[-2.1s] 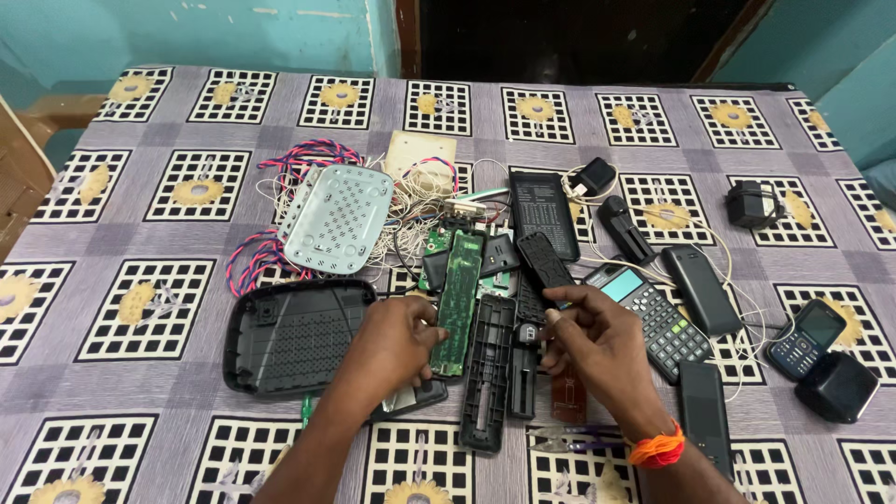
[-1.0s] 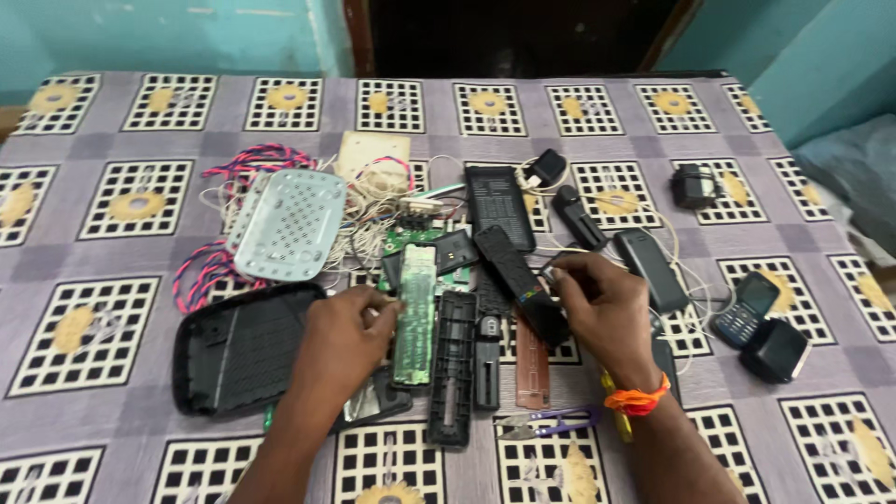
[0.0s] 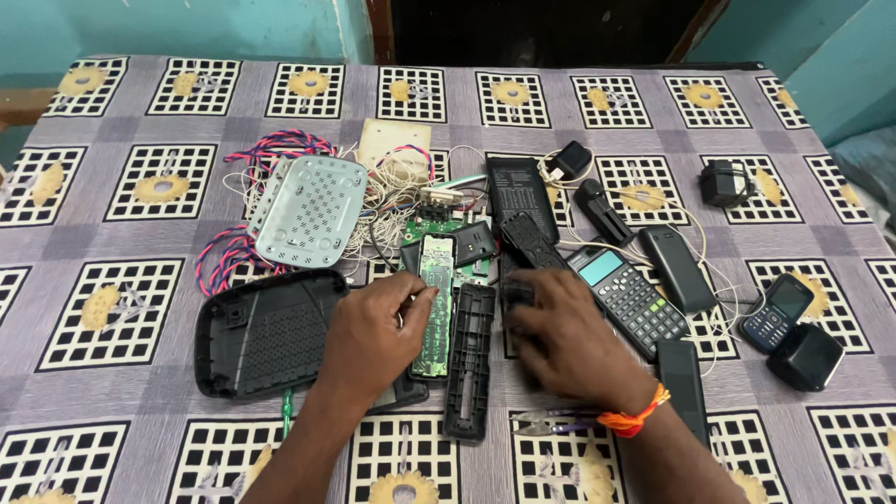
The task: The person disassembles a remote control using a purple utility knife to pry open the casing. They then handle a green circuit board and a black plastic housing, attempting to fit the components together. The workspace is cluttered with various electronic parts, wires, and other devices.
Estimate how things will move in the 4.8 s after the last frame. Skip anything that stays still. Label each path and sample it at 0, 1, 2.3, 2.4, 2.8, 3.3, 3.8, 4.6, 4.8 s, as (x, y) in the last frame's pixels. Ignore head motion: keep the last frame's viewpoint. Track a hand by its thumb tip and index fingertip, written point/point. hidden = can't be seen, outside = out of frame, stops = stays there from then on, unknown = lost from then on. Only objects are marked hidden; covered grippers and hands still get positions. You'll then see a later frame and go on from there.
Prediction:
black remote back housing: (469, 361) (510, 366) (457, 323) (445, 317) (437, 315) (439, 318) (444, 316) (483, 316) (501, 301)
long green circuit board with brown back: (568, 359) (568, 359) (568, 359) (568, 359) (568, 359) (561, 338) (555, 319) (573, 281) (569, 286)
black rubber keypad with coloured buttons: (539, 252) (539, 252) (564, 265) (560, 261) (559, 257) (567, 257) (575, 248) stops
left hand: (432, 294)/(424, 298) (439, 295)/(435, 296) (474, 326)/(468, 288) (464, 317)/(452, 271) (455, 306)/(447, 269) (441, 288)/(453, 270) (443, 286)/(456, 268) (462, 278)/(500, 275) (478, 264)/(517, 252)
right hand: (517, 343)/(509, 326) (474, 382)/(487, 297) (590, 289)/(597, 294) (582, 323)/(600, 329) (558, 322)/(585, 303) (583, 324)/(576, 288) (542, 341)/(566, 302) (582, 243)/(576, 240) (571, 249)/(558, 235)

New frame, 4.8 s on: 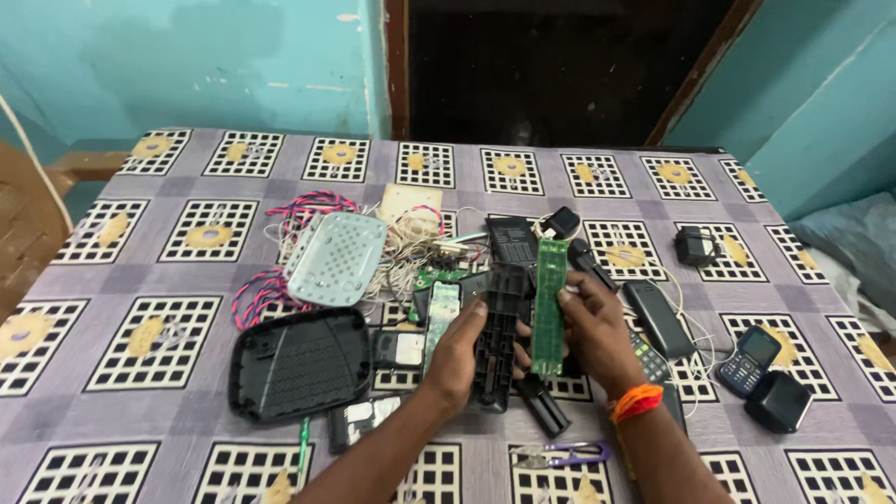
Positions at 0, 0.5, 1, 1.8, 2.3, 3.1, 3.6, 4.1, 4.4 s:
black remote back housing: (498, 337) (480, 339) (497, 352) (493, 345) (487, 339) (471, 340) (468, 302) (480, 320) (493, 331)
long green circuit board with brown back: (549, 308) (530, 353) (509, 342) (498, 329) (492, 325) (479, 333) hidden hidden hidden
left hand: (479, 303)/(512, 295) (462, 318)/(473, 296) (488, 337)/(487, 301) (481, 339)/(480, 304) (487, 342)/(485, 306) (452, 314)/(462, 285) (453, 310)/(448, 290) (465, 314)/(464, 301) (480, 332)/(482, 319)
right hand: (559, 294)/(548, 282) (540, 337)/(530, 313) (522, 334)/(516, 319) (493, 359)/(510, 318) (484, 368)/(501, 320) (535, 348)/(525, 333) (527, 343)/(523, 322) (512, 361)/(501, 344) (507, 358)/(502, 351)

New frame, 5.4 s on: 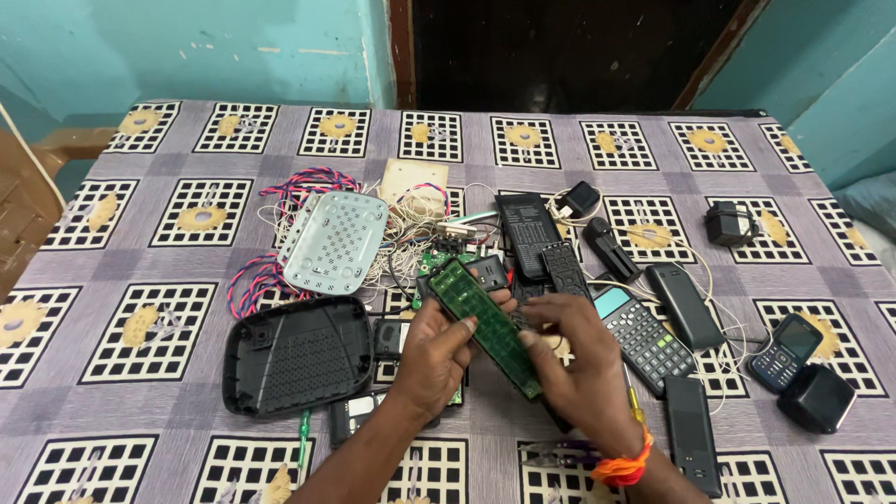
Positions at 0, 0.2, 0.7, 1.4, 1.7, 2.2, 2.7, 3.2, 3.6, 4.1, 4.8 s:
black remote back housing: (482, 337) (485, 342) (485, 352) (476, 358) (478, 361) (542, 309) (496, 402) (504, 407) stops
long green circuit board with brown back: (489, 329) (492, 333) (490, 345) (482, 351) (484, 354) (547, 302) (502, 399) (511, 405) stops
black rubber keypad with coloured buttons: (566, 274) (566, 274) (566, 274) (566, 274) (566, 274) (566, 274) (566, 274) (566, 274) (566, 274) (582, 274) (613, 306)
left hand: (473, 317)/(475, 275) (478, 324)/(479, 275) (478, 314)/(492, 287) (477, 319)/(483, 305) (478, 313)/(485, 300) (469, 308)/(455, 250) (437, 290)/(445, 279) (454, 301)/(459, 292) (455, 307)/(462, 297) (464, 313)/(465, 302) (474, 323)/(475, 312)
right hand: (527, 335)/(529, 314) (521, 340)/(520, 337) (505, 346)/(495, 349) (496, 362)/(493, 348) (495, 363)/(491, 363) (551, 316)/(546, 315) (504, 405)/(514, 347) (542, 348)/(549, 330) (561, 311)/(560, 301) (522, 334)/(527, 324) (529, 327)/(553, 315)

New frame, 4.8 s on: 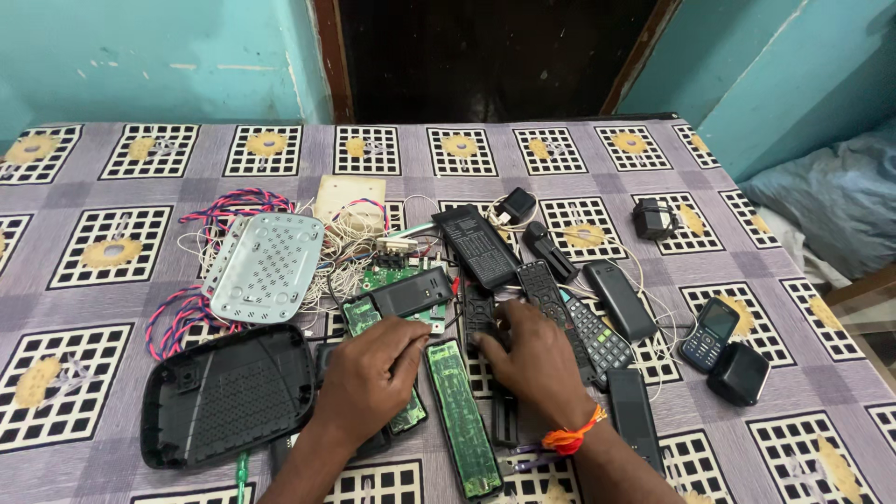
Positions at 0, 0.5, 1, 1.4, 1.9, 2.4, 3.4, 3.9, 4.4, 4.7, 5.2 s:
black rubber keypad with coloured buttons: (556, 319) (540, 297) (485, 319) (433, 351) (429, 343) (320, 297) outside outside outside outside (412, 503)
purple thread snips: (536, 458) (536, 458) (536, 458) (536, 458) (536, 458) (536, 458) (535, 469) (535, 475) (570, 431) (569, 434) (534, 435)
black battery charger cradle: (504, 407) (504, 407) (504, 407) (504, 407) (504, 407) (504, 407) (525, 393) (563, 361) stops
left hand: (424, 343)/(424, 332) (427, 344)/(429, 333) (451, 361)/(452, 331) (434, 339)/(439, 337) (430, 331)/(436, 331) (320, 281)/(329, 284) outside/(398, 502) (380, 498)/(386, 488) (380, 489)/(383, 476) (391, 491)/(392, 478) (398, 485)/(407, 467)
right hand: (482, 338)/(505, 324) (526, 335)/(552, 298) (485, 348)/(497, 293) (485, 349)/(475, 310) (514, 313)/(508, 303) (480, 345)/(469, 329) (504, 455)/(514, 420) (565, 488)/(538, 446) (597, 444)/(597, 424) (578, 449)/(579, 417) (544, 462)/(544, 427)

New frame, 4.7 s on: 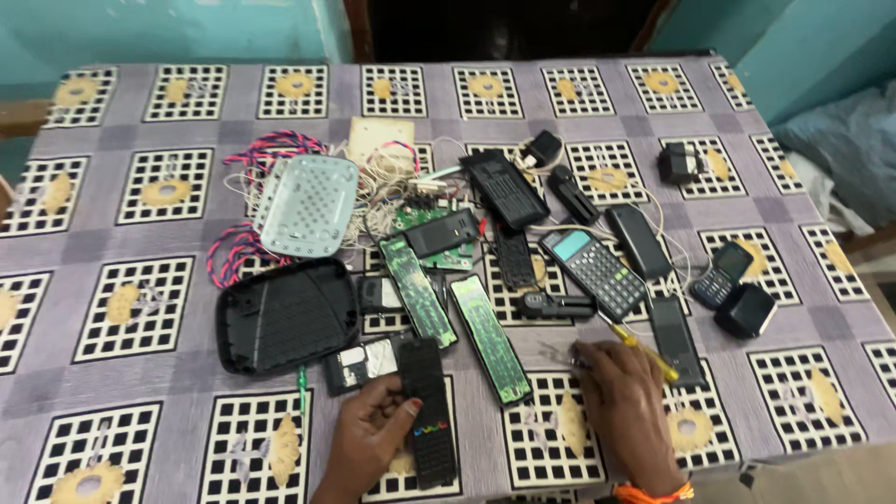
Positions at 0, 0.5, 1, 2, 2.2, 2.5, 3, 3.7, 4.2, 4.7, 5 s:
black remote back housing: (484, 342) (484, 342) (489, 333) (567, 329) stops
long green circuit board with brown back: (490, 339) (490, 339) (495, 331) (573, 326) stops
black rubber keypad with coloured buttons: (427, 412) (434, 404) (453, 395) (502, 373) (504, 369) (504, 364) (499, 351) stops
purple thread snips: (571, 358) (540, 358) (508, 370) (599, 364) (569, 364) (580, 364) (580, 356) (563, 355) (558, 352) (578, 342) (570, 345)
left hand: (416, 404)/(416, 394) (421, 401)/(428, 387) (439, 393)/(433, 376) (499, 349)/(488, 314) (505, 364)/(489, 327) (519, 410)/(511, 374) (523, 406)/(507, 361) (519, 400)/(502, 356) (520, 398)/(502, 356) (520, 397)/(503, 353) (520, 397)/(500, 349)
right hand: (578, 371)/(581, 345) (549, 380)/(550, 350) (498, 385)/(526, 337) (609, 385)/(610, 345) (578, 379)/(568, 355) (582, 370)/(565, 336) (570, 347)/(555, 341) (539, 355)/(541, 338) (536, 353)/(536, 339) (554, 340)/(555, 328) (538, 349)/(552, 332)

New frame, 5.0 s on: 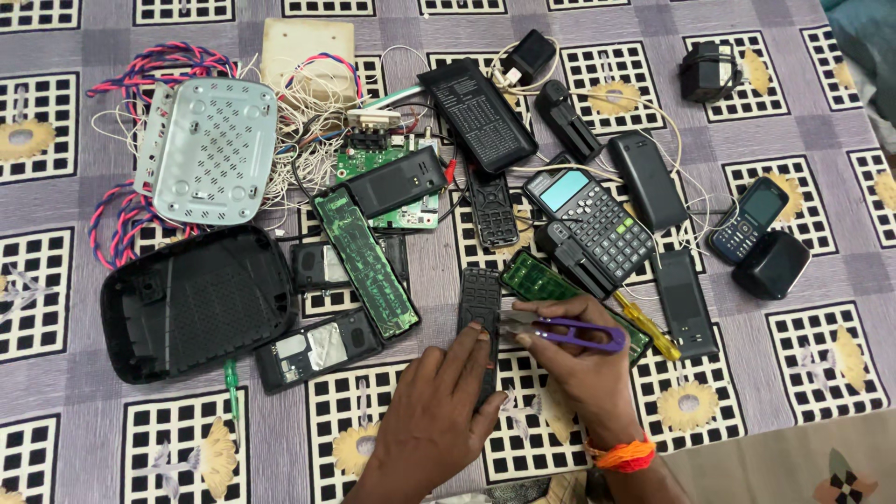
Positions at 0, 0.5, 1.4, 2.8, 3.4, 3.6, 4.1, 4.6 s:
black rubber keypad with coloured buttons: (479, 337) (478, 336) (477, 335) (478, 353) (476, 360) stops
purple thread snips: (564, 330) (552, 332) (548, 333) (559, 328) (556, 338) (556, 343) (532, 368) (535, 369)
left hand: (502, 397)/(479, 339) (501, 398)/(476, 341) (502, 397)/(476, 341) (456, 386)/(459, 353) (465, 436)/(454, 394) (460, 431)/(449, 392) stops
right hand: (525, 336)/(544, 316) (516, 334)/(534, 322) (512, 334)/(530, 324) (521, 329)/(540, 310) (520, 346)/(535, 323) (519, 352)/(534, 329) (498, 385)/(507, 364) (499, 379)/(510, 361)

